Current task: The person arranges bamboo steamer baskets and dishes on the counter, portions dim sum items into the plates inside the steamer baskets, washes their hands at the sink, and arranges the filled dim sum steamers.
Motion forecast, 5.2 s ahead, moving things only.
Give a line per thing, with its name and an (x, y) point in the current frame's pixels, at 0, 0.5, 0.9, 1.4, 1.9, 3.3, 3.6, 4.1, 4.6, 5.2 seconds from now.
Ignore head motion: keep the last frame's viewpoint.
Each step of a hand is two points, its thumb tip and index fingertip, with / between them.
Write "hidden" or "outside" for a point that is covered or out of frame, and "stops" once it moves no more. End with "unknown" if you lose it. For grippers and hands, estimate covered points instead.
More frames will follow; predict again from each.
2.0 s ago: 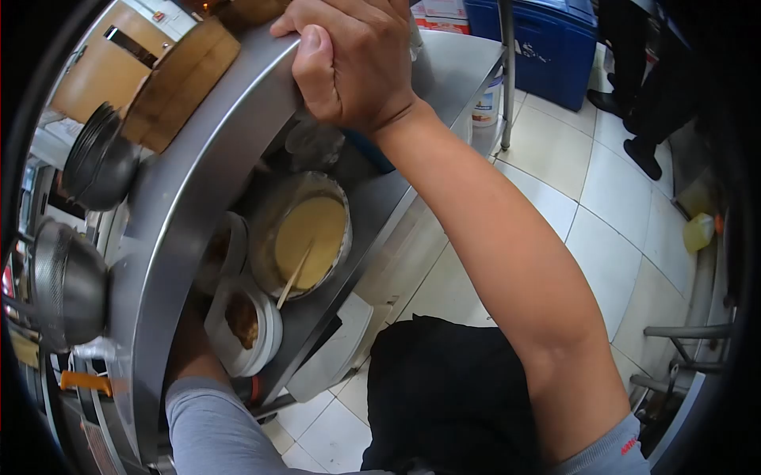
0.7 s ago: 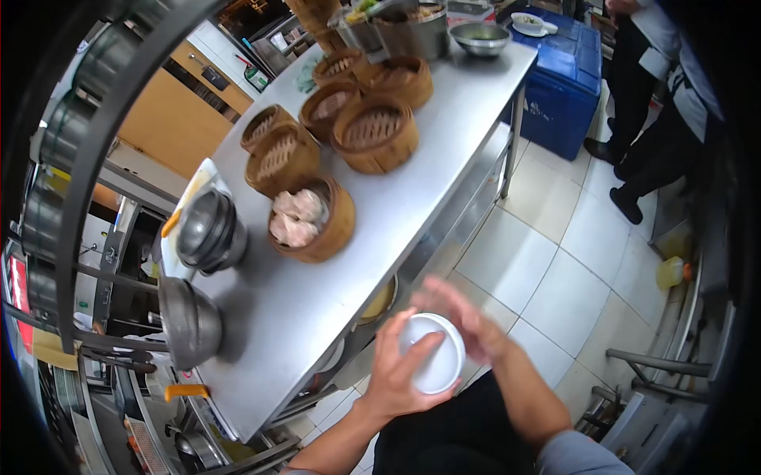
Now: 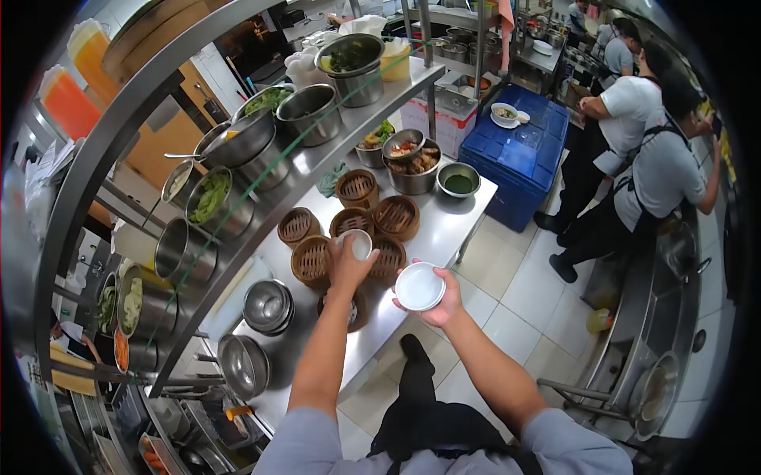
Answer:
small white dish: (357, 245) (348, 221) stops
small white dish: (420, 286) (410, 242) (395, 214) stops
small white dish: hidden hidden (424, 229) (382, 258) stops
steel bowl of chopped chili and garlic: (403, 145) (403, 145) (403, 145) (402, 146) (388, 169) (357, 183) stops
clear plastic chicken-feet bag: hidden hidden hidden hidden hidden (414, 165) (387, 200) (373, 242) stops
left hand: (377, 251)/(353, 231) (398, 231)/(397, 235) (408, 219)/(409, 225) (374, 223)/(360, 226) (392, 182)/(386, 174) (428, 174)/(400, 148) (404, 206)/(375, 200) (372, 236)/(363, 235) (364, 239)/(351, 234) (371, 236)/(359, 228)
right hand: (437, 267)/(417, 258) (417, 216)/(409, 209) (433, 206)/(415, 202) (419, 139)/(427, 145) (408, 158)/(408, 162) (407, 157)/(399, 165) (378, 201)/(376, 199) (360, 235)/(359, 232) (358, 235)/(360, 227) (359, 229)/(367, 225)

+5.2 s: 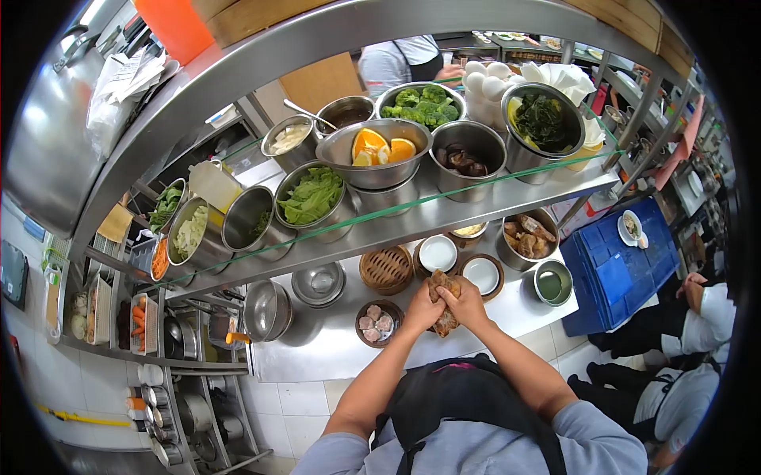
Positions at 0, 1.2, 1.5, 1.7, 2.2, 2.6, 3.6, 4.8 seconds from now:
left hand: (446, 293)/(441, 277) (438, 289)/(435, 288) (443, 292)/(442, 292) (445, 292)/(442, 292) (436, 288)/(435, 288) (418, 285)/(417, 285) (436, 308)/(431, 295) (410, 311)/(411, 299)
right hand: (440, 286)/(449, 283) (439, 297)/(454, 273) (448, 298)/(448, 290) (451, 294)/(449, 291) (458, 295)/(461, 288) (468, 293)/(469, 292) (454, 298)/(450, 281) (445, 318)/(440, 297)

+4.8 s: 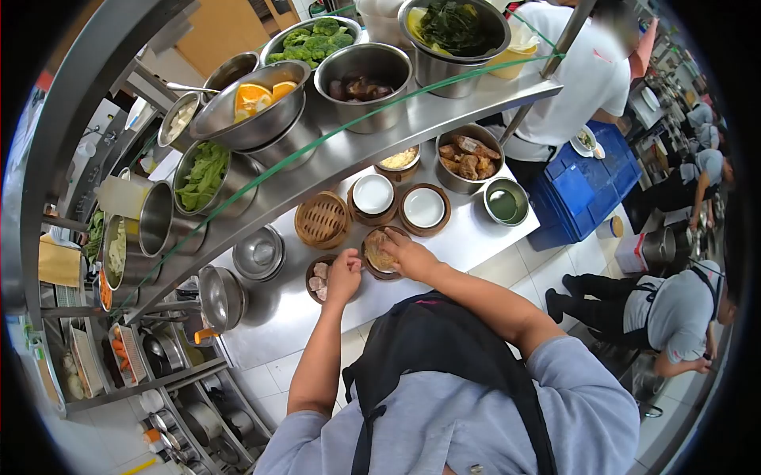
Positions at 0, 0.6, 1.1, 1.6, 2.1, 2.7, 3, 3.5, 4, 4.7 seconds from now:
clear plastic chicken-feet bag: (379, 249) (384, 246) (387, 247) (387, 245) (387, 239) (397, 234) (392, 234) (403, 231) (422, 215) (277, 291)
left hand: (357, 260)/(355, 248) (366, 236)/(365, 234) (373, 236)/(373, 233) (363, 241)/(363, 241) (371, 235)/(371, 232) (380, 230)/(380, 228) (382, 239)/(375, 214) (413, 251)/(384, 218) (418, 244)/(392, 210) (279, 292)/(269, 289)
right hand: (394, 260)/(383, 240) (401, 237)/(398, 232) (408, 237)/(407, 230) (417, 237)/(412, 229) (406, 230)/(403, 221) (415, 230)/(416, 223) (403, 230)/(403, 221) (403, 221)/(398, 225) (433, 202)/(414, 202) (459, 156)/(469, 147)

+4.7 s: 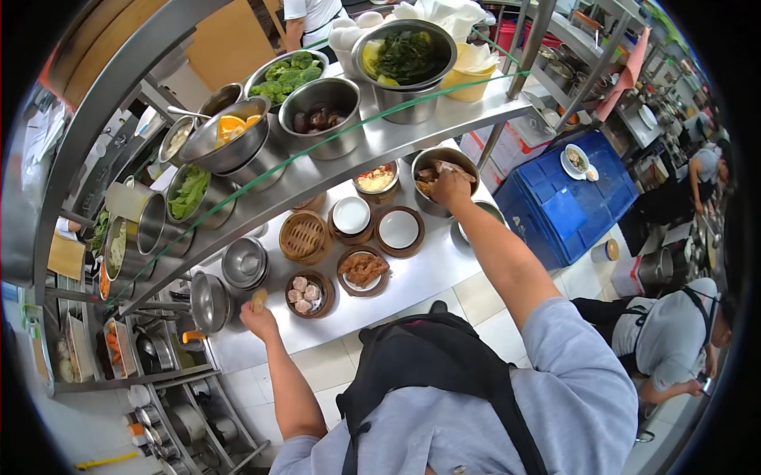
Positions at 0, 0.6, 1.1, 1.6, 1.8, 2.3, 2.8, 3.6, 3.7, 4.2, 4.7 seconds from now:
clear plastic chicken-feet bag: (258, 299) (268, 312) stops
clear plastic chicken-feet bag: (438, 180) (443, 182) (430, 230) (417, 234) (413, 230) (419, 234) (414, 231) (409, 230) (411, 228) (407, 234) (405, 235)
left hand: (260, 301)/(251, 297) (408, 254)/(408, 240) (432, 227)/(429, 215) (422, 234)/(411, 214) (417, 227)/(406, 217) (416, 221)/(414, 204) (405, 222)/(407, 219) (402, 223)/(402, 223) (400, 223)/(400, 225) (383, 227)/(379, 229) (387, 237)/(385, 227)
right hand: (436, 180)/(446, 171) (449, 196)/(436, 180) (438, 213)/(416, 230) (415, 216)/(413, 216) (410, 219)/(418, 212) (415, 218)/(420, 216) (412, 232)/(420, 209) (415, 225)/(417, 216) (419, 223)/(421, 216) (431, 227)/(431, 226) (417, 248)/(411, 239)

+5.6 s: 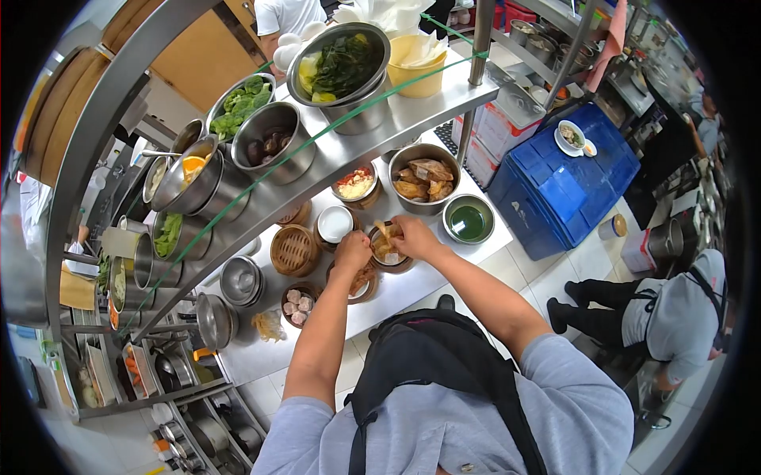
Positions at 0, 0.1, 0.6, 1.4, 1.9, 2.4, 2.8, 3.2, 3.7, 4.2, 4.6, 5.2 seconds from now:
clear plastic chicken-feet bag: (384, 240) (384, 241) (386, 236) (381, 233) (374, 234) (369, 230) (364, 225) (323, 262) (262, 321) (269, 319) stops
clear plastic chicken-feet bag: hidden hidden hidden hidden hidden hidden hidden (421, 172) (429, 164) (337, 243) (336, 240) (347, 221)
left hand: (364, 242)/(366, 242) (367, 240)/(368, 240) (368, 234)/(367, 233) (367, 237)/(370, 229) (371, 233)/(371, 222) (361, 232)/(366, 231) (355, 221)/(360, 218) (301, 268)/(309, 258) (265, 305)/(264, 302) (343, 263)/(335, 237) (343, 248)/(330, 235) (352, 228)/(339, 220)
right hand: (394, 228)/(393, 223) (398, 231)/(398, 226) (397, 229)/(397, 216) (398, 216)/(396, 214) (384, 222)/(381, 218) (392, 237)/(390, 235) (394, 224)/(391, 222) (420, 172)/(427, 151) (417, 157)/(420, 146) (328, 233)/(337, 236) (327, 228)/(340, 234) (338, 216)/(346, 212)

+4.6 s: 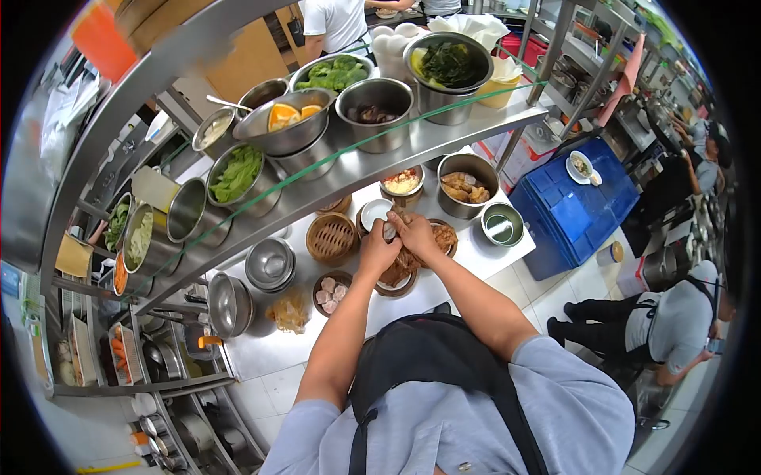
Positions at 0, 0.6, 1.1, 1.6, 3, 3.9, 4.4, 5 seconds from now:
clear plastic chicken-feet bag: (394, 226) (404, 210) (408, 206) (407, 204) (412, 205) (402, 216) (392, 196) (393, 197)
left hand: (399, 234)/(385, 221) (408, 217)/(395, 208) (410, 208)/(396, 203) (403, 205)/(393, 201) (405, 212)/(404, 210) (381, 213)/(379, 213) (375, 190)/(371, 190) (385, 239)/(392, 231)
right hand: (390, 211)/(396, 221) (400, 202)/(404, 201) (406, 197)/(411, 201) (405, 199)/(410, 201) (418, 204)/(417, 199) (423, 199)/(423, 199) (414, 177)/(389, 191) (396, 172)/(386, 178)

